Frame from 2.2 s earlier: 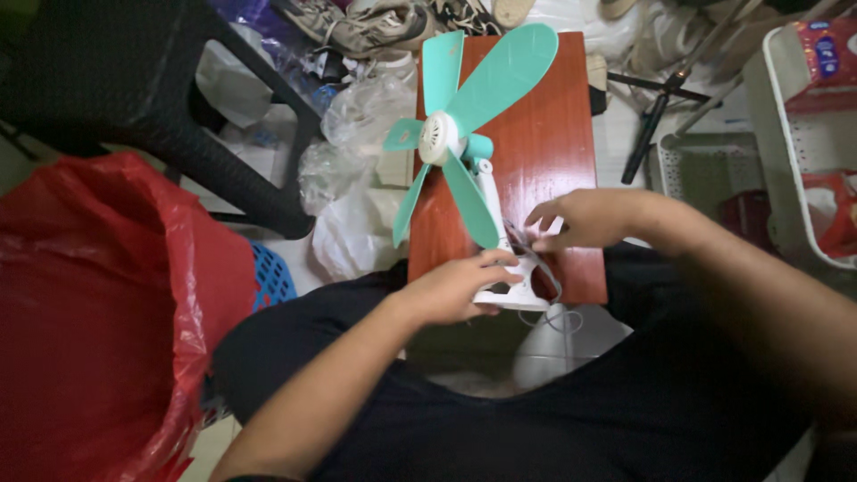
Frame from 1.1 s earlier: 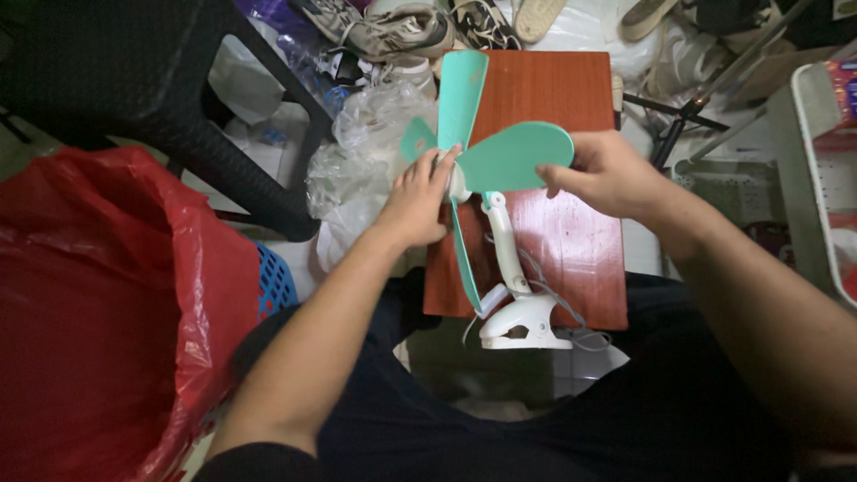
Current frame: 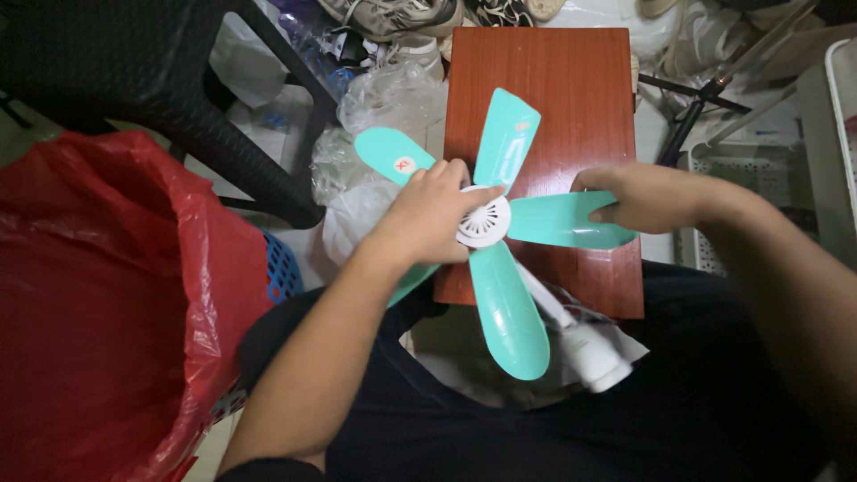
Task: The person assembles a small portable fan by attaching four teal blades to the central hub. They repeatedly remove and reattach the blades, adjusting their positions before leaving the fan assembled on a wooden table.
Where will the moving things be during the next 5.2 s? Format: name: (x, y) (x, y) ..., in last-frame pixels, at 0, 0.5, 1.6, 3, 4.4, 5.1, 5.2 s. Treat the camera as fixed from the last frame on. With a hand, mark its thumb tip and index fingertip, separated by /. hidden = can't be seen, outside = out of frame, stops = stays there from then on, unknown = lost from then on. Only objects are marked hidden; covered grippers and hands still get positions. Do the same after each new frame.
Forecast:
white clip fan body with hub: (516, 261) (505, 258) (504, 256) (504, 255) (496, 246) stops
teal fan blade: (569, 220) (571, 234) (540, 220) (541, 219) (593, 245) stops
teal fan blade with broken tip: (506, 138) (539, 132) (543, 124) (549, 128) (558, 132) (553, 196) (554, 196)
teal fan blade with round sticker: (395, 157) (436, 116) (437, 116) (443, 114) (458, 97) (518, 102) (519, 103)
teal fan blade: (412, 280) (376, 216) (384, 218) (381, 212) (383, 179) (409, 131) (408, 132)
teal fan blade: (509, 311) (474, 290) (477, 288) (472, 289) (440, 286) (386, 250) (384, 249)
left hand: (478, 246)/(503, 194) (472, 201)/(514, 167) (484, 210)/(513, 173) (483, 207)/(514, 175) (487, 226)/(521, 180) (491, 219)/(509, 163) (491, 217)/(512, 164)
right hand: (592, 222)/(578, 203) (565, 230)/(554, 201) (513, 236)/(516, 181) (516, 239)/(532, 194) (557, 199)/(559, 188) (546, 219)/(519, 165) (544, 218)/(516, 166)

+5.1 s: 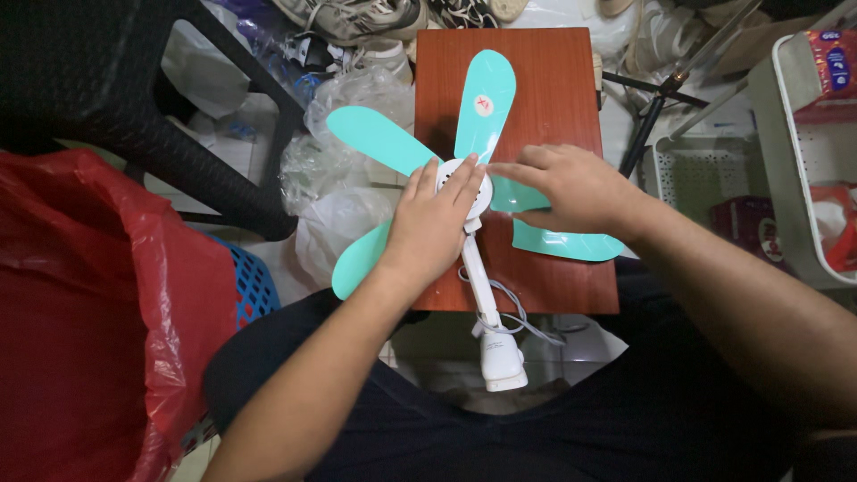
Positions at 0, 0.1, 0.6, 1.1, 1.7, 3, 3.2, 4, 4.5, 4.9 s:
teal fan blade with broken tip: (525, 195) (526, 196) (524, 198) (555, 175) (548, 203) hidden hidden hidden hidden hidden
teal fan blade with round sticker: (485, 104) (485, 105) (483, 104) (476, 102) (485, 104) (521, 195) (518, 202) stops
teal fan blade: (378, 138) (377, 139) (376, 137) (373, 141) (378, 134) (375, 138) (379, 131) (388, 127) (500, 116) (499, 115)
teal fan blade: (362, 260) (359, 259) (358, 259) (358, 260) (355, 253) hidden hidden hidden (391, 124) (391, 125)
left hand: (465, 222)/(480, 166) (466, 220)/(482, 166) (462, 226)/(479, 169) (458, 225)/(475, 164) (467, 225)/(480, 167) (454, 210)/(475, 163) (458, 209)/(482, 167) stops
right hand: (519, 219)/(489, 167) (518, 218)/(487, 169) (518, 221)/(483, 168) (546, 208)/(532, 150) (539, 226)/(520, 178) (504, 223)/(498, 168) (512, 232)/(493, 171) (514, 236)/(485, 170) (506, 236)/(484, 167) (515, 233)/(486, 170)

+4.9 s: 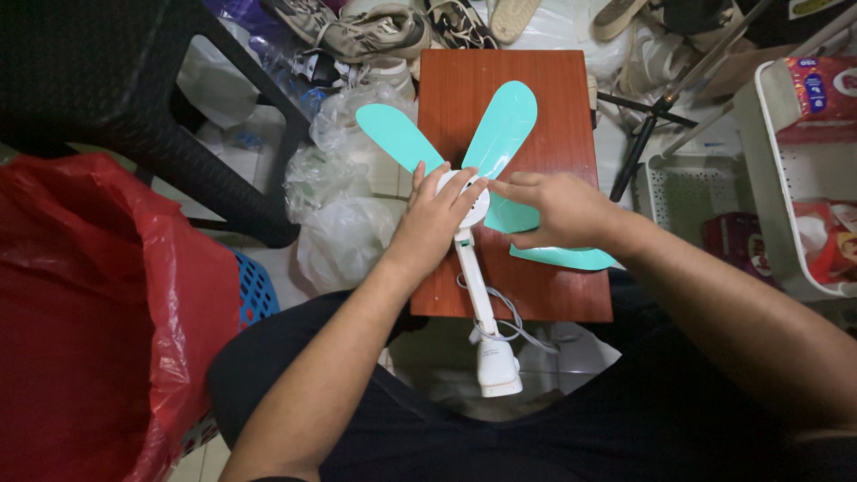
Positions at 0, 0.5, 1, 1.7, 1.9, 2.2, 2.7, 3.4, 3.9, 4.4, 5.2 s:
teal fan blade with round sticker: (520, 216) (520, 216) (515, 218) (517, 218) (541, 213) (550, 215) (562, 215) (580, 222) (559, 176) (572, 176) (572, 176)
teal fan blade: (501, 130) (503, 131) (503, 132) (506, 134) (504, 132) (500, 131) (498, 131) (493, 129) (500, 129) (521, 143) (510, 212)
teal fan blade: (398, 137) (400, 136) (401, 136) (404, 132) (399, 137) (397, 139) (394, 141) (392, 140) (396, 134) (425, 122) (481, 123)
left hand: (462, 213)/(482, 180) (462, 212)/(484, 181) (460, 211)/(485, 181) (463, 213)/(487, 182) (459, 238)/(483, 185) (463, 223)/(484, 179) (460, 218)/(482, 183) (462, 219)/(478, 182) (475, 228)/(482, 183) (466, 229)/(489, 186) (462, 233)/(476, 174)
right hand: (515, 241)/(487, 181) (516, 246)/(490, 181) (516, 247)/(490, 181) (509, 247)/(490, 181) (542, 195)/(530, 181) (570, 211)/(570, 202) (566, 210)/(569, 204) (585, 214)/(590, 200) (574, 167)/(562, 157) (567, 163)/(560, 155) (495, 239)/(490, 184)

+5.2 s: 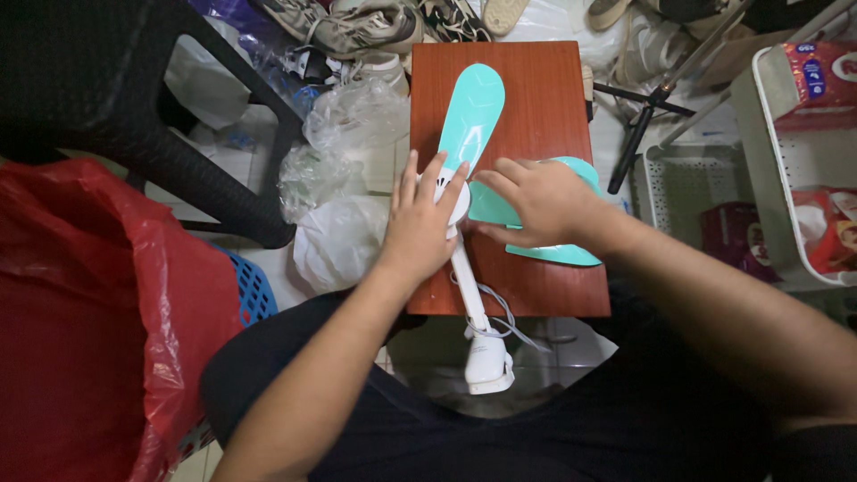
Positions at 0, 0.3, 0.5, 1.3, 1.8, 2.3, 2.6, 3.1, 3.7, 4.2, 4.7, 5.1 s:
teal fan blade: (503, 205) (502, 208) (501, 209) (505, 208) (503, 209) (532, 175) (576, 144) (544, 166) (555, 164) stops
teal fan blade: (473, 115) (486, 117) (483, 117) (491, 119) (491, 120) (483, 121) (487, 123) (497, 128) (520, 149) (505, 197) (500, 206) (502, 206)
left hand: (456, 227)/(468, 167) (461, 226)/(475, 173) (463, 224)/(472, 174) (452, 225)/(474, 172) (451, 214)/(475, 172) (445, 229)/(470, 172) (473, 216)/(470, 166) (467, 222)/(466, 171) (455, 230)/(473, 179) (444, 231)/(469, 182) (461, 225)/(470, 169) (459, 232)/(474, 174)
right hand: (489, 232)/(483, 177) (493, 233)/(482, 180) (492, 233)/(479, 178) (499, 235)/(480, 177) (505, 235)/(478, 180) (534, 185)/(516, 151) (566, 140)/(555, 131) (536, 159)/(520, 152) (594, 110)/(576, 94) (492, 226)/(479, 171) (483, 231)/(484, 181) (490, 229)/(482, 181)

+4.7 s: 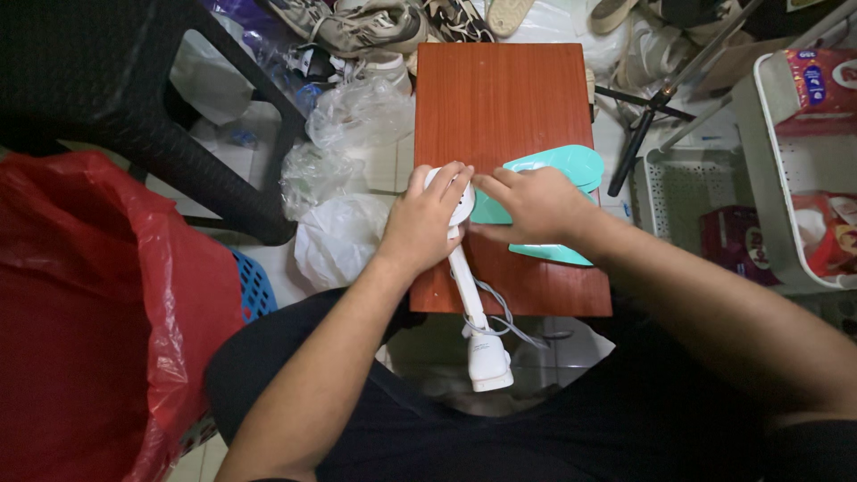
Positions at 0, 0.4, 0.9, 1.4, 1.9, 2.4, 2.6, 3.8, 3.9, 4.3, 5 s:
white clip fan body with hub: (458, 257) (461, 258) (460, 259) (453, 253) (460, 253) (459, 255) (458, 256) (449, 194) stops
teal fan blade: (498, 208) (503, 206) (501, 209) (536, 204) (589, 227) (558, 232) (565, 242) stops
left hand: (460, 226)/(469, 171) (458, 232)/(474, 175) (461, 233)/(476, 175) (450, 223)/(459, 168) (461, 232)/(461, 166) (465, 233)/(458, 155) (467, 237)/(457, 152) (420, 190)/(408, 166) (421, 201)/(409, 179) (427, 231)/(415, 209) (418, 237)/(411, 225)
right hand: (481, 232)/(483, 183) (488, 230)/(481, 182) (490, 232)/(480, 180) (516, 225)/(498, 180) (553, 211)/(540, 193) (522, 226)/(515, 210) (490, 254)/(492, 239) (434, 184)/(458, 190) (435, 179)/(456, 186) (438, 175)/(463, 184) (532, 295)/(537, 289)

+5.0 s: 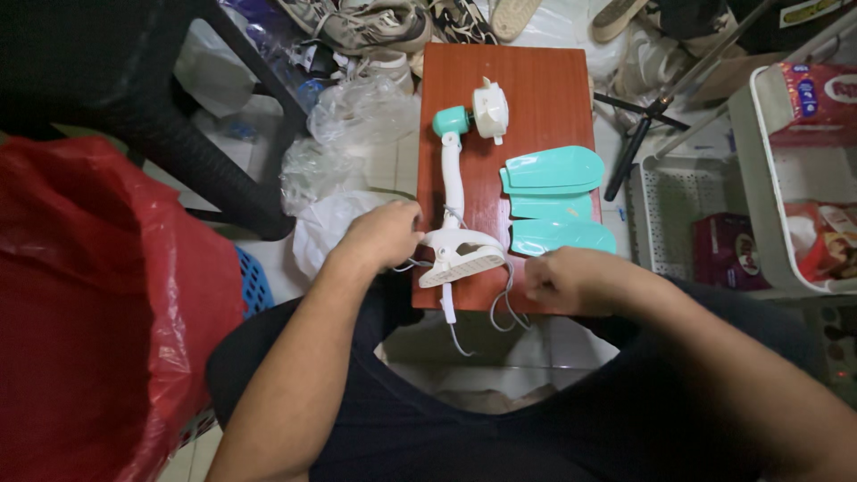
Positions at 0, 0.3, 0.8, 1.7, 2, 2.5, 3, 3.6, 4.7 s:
white clip fan body with hub: (454, 187) (454, 187) (448, 188) (487, 215) (490, 225) (477, 267) (467, 275) (484, 285) (456, 275)
teal fan blade: (562, 237) (562, 237) (562, 237) (562, 237) (562, 237) (562, 237) (562, 237) (562, 237) (541, 223)
left hand: (420, 235)/(413, 223) (424, 203)/(419, 197) (445, 175)/(450, 180) (470, 245)/(475, 212) (500, 252)/(481, 221) (496, 288)/(473, 244) (482, 294)/(460, 250) (508, 273)/(485, 153) (475, 251)/(432, 146)
right hand: (532, 295)/(537, 290) (535, 282)/(538, 273) (536, 293)/(534, 278) (495, 184)/(509, 162) (501, 189)/(507, 166) (484, 231)/(477, 166) (464, 257)/(445, 243) (480, 267)/(462, 241) (534, 241)/(530, 204)

